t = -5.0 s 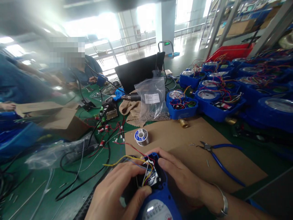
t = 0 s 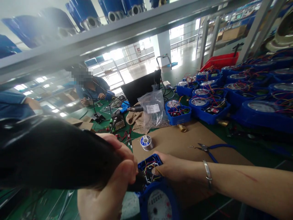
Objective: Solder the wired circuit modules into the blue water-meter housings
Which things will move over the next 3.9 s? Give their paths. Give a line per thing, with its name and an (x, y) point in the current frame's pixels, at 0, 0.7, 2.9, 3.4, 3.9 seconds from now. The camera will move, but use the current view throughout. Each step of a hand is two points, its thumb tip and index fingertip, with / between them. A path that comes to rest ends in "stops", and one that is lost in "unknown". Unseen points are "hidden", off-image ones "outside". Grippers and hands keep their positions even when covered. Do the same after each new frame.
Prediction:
black corded electric screwdriver: (62, 156) (40, 163) (78, 137) (101, 136) (110, 126)
left hand: (134, 152)/(119, 141) (92, 143)/(72, 130) (117, 133)/(105, 123) (131, 126)/(115, 118) (147, 126)/(136, 121)

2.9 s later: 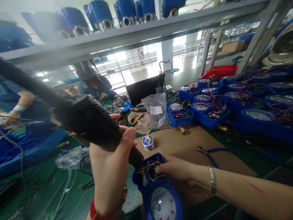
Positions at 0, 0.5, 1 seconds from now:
black corded electric screwdriver: (96, 127) (123, 126) (128, 119)
left hand: (131, 127)/(119, 117) (147, 121)/(131, 112) (158, 123)/(148, 117)

